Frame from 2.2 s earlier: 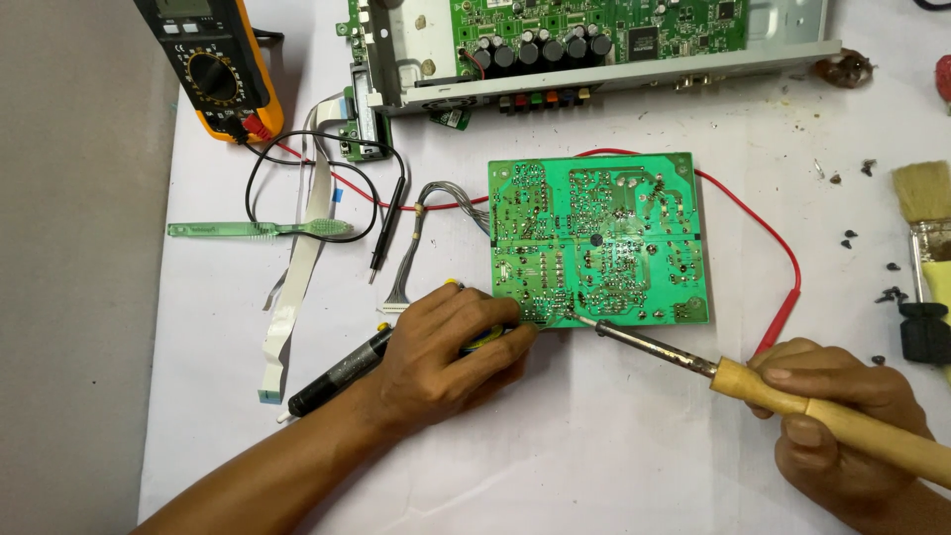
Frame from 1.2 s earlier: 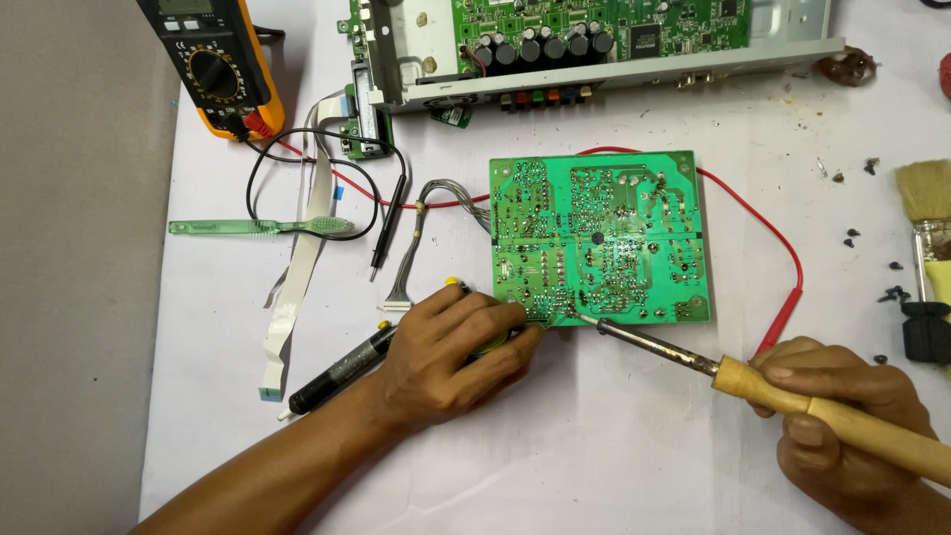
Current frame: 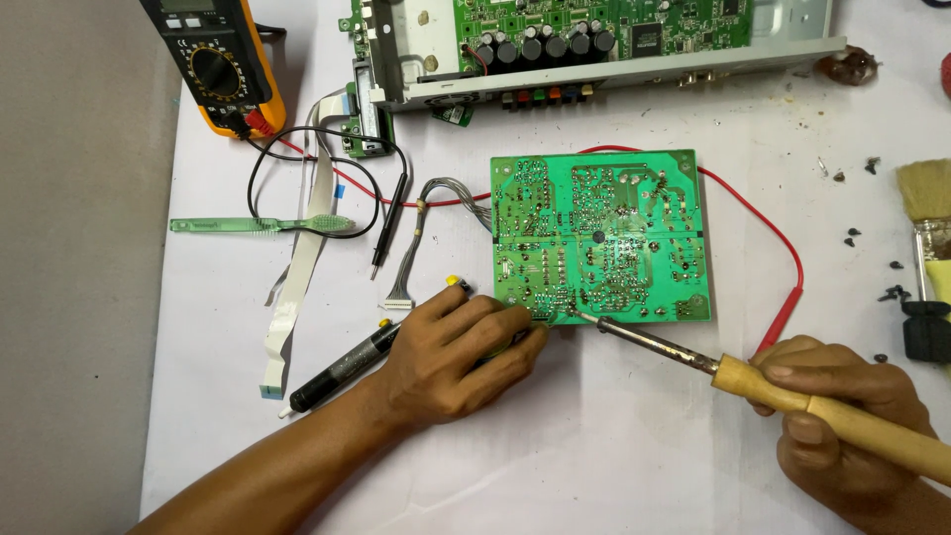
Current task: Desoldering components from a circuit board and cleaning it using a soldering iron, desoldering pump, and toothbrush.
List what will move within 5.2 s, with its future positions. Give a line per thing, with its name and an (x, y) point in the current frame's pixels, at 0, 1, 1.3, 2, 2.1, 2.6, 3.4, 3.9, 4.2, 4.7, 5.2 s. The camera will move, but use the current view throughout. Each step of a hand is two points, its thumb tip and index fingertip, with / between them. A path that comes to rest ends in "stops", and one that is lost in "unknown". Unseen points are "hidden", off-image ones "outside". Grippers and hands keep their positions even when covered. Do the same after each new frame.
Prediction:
left hand: (540, 334)/(539, 334) (526, 325)/(529, 322) (525, 329)/(528, 322) (521, 323)/(518, 308) (524, 327)/(521, 313) (534, 331)/(537, 325) (549, 327)/(548, 330) (546, 334)/(548, 330) (534, 334)/(531, 321) (526, 320)/(520, 312) (527, 322)/(521, 313)
right hand: (796, 412)/(788, 373) (795, 414)/(784, 374) (809, 413)/(796, 379) (793, 423)/(774, 376) (792, 420)/(773, 377) (798, 423)/(789, 382) (793, 422)/(782, 376) (793, 421)/(787, 383) (793, 426)/(788, 384) (788, 439)/(787, 387) (787, 436)/(774, 383)

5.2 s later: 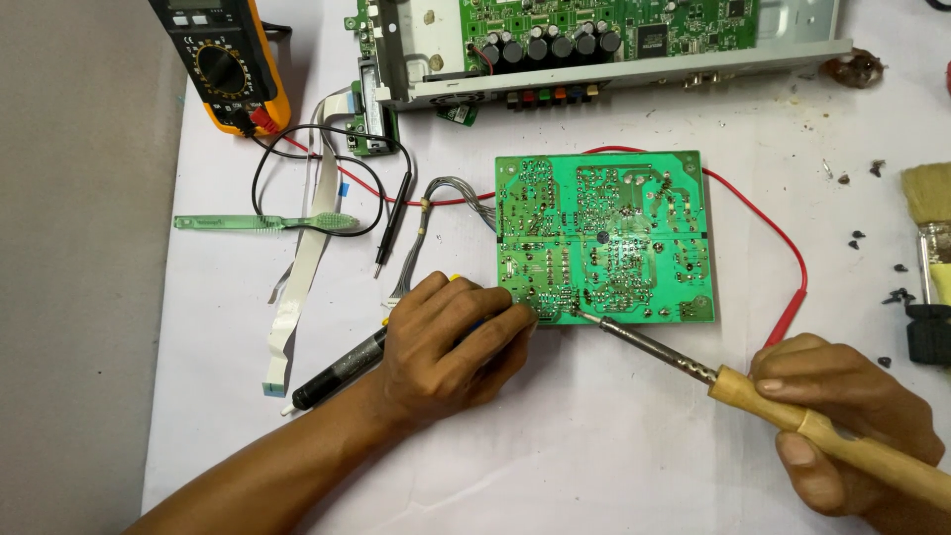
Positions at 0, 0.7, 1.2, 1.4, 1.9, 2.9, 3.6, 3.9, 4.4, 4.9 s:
left hand: (531, 320)/(525, 311) (529, 320)/(527, 308) (528, 314)/(519, 308) (529, 314)/(517, 308) (529, 315)/(520, 310) (532, 317)/(523, 308) (505, 300)/(498, 290) (431, 257)/(426, 259) (391, 284)/(391, 282) (267, 261)/(256, 253)

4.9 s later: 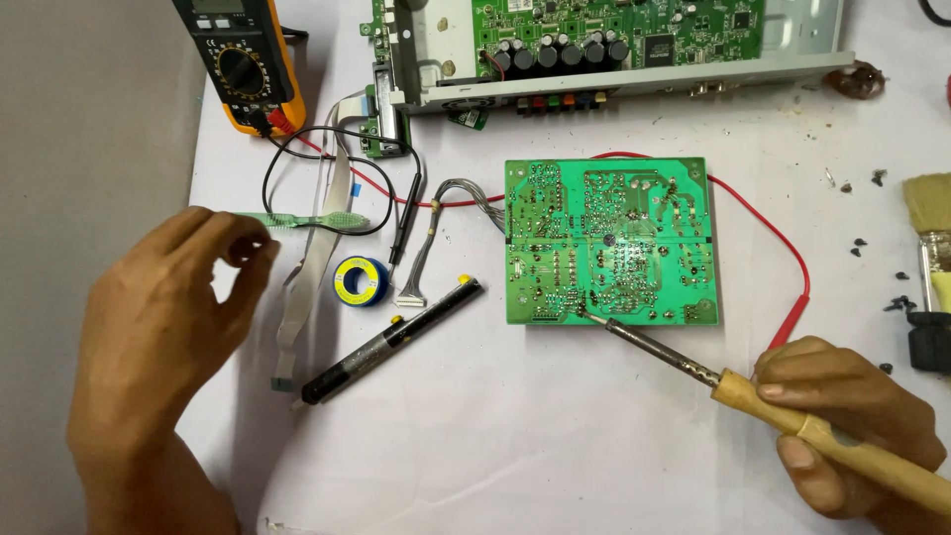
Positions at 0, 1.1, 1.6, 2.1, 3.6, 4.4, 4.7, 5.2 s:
wooden-handled soldering iron: (750, 400) (752, 400) (753, 401) (790, 389) (821, 371) (806, 362) (797, 370) (766, 384)
green toothbrush: (285, 220) (252, 245) (439, 308) (488, 323) (449, 289) (477, 324) (472, 325) (479, 327)
left hand: (280, 257)/(269, 249) (234, 272)/(228, 253) (380, 332)/(427, 290) (439, 348)/(519, 311) (442, 315)/(445, 260) (462, 347)/(470, 302) (456, 336)/(462, 297) (467, 336)/(465, 307)
right hand: (792, 439)/(778, 389) (794, 439)/(780, 388) (795, 442)/(783, 393) (832, 440)/(831, 380) (913, 434)/(872, 370) (857, 382)/(843, 353) (849, 385)/(827, 365) (811, 394)/(800, 372)

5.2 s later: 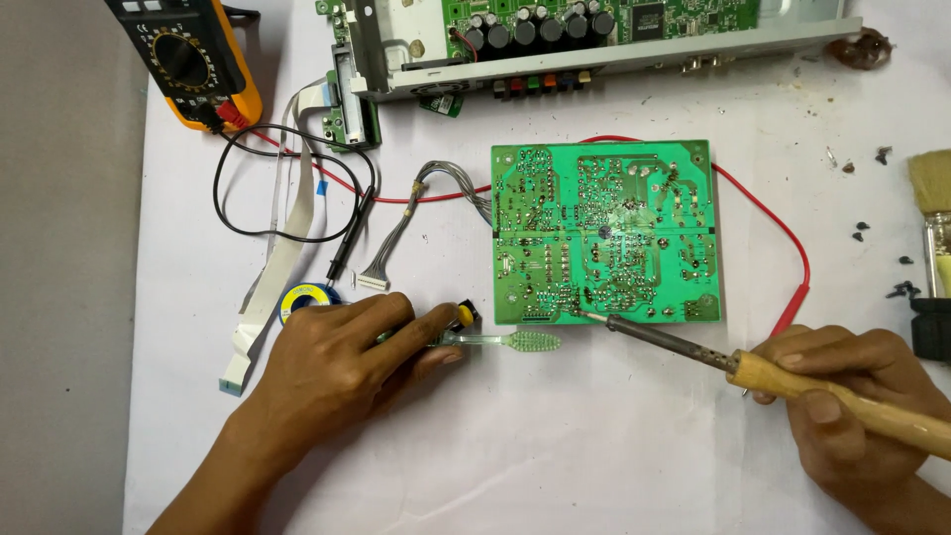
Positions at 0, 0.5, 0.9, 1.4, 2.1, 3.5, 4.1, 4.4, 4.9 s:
wooden-handled soldering iron: (767, 377) (759, 378) (757, 381) (752, 383) (760, 389) stops
right hand: (814, 389)/(802, 364) (801, 388)/(795, 367) (793, 391)/(792, 369) (783, 404)/(783, 370) (789, 415)/(793, 380) (790, 419)/(791, 380) (783, 418)/(786, 384) (779, 419)/(785, 385) (786, 423)/(788, 386)

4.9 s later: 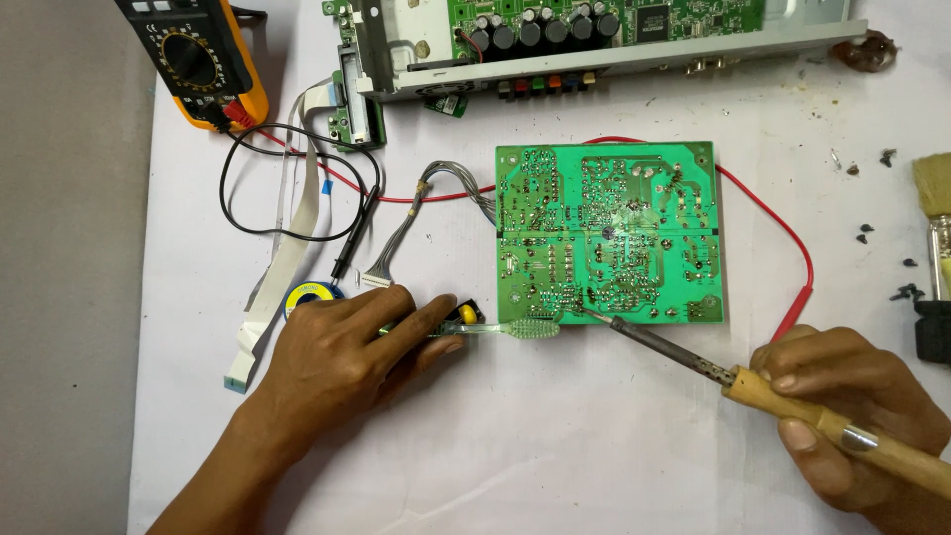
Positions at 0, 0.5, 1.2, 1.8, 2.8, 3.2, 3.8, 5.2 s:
wooden-handled soldering iron: (762, 395) (759, 397) (763, 396) (761, 395) (759, 396) (813, 372) (821, 372) (764, 395)
green toothbrush: (461, 328) (461, 329) (460, 329) (462, 329) (461, 329) (486, 318) (503, 325) (402, 282)
left hand: (453, 337)/(449, 301) (452, 336)/(448, 300) (453, 336)/(446, 303) (454, 336)/(448, 303) (454, 336)/(448, 303) (479, 329)/(466, 298) (498, 330)/(479, 300) (403, 286)/(369, 267)
right hand: (789, 425)/(792, 388) (786, 425)/(792, 388) (791, 423)/(796, 386) (787, 420)/(794, 386) (788, 418)/(792, 383) (849, 395)/(848, 362) (862, 399)/(847, 368) (792, 419)/(794, 383)

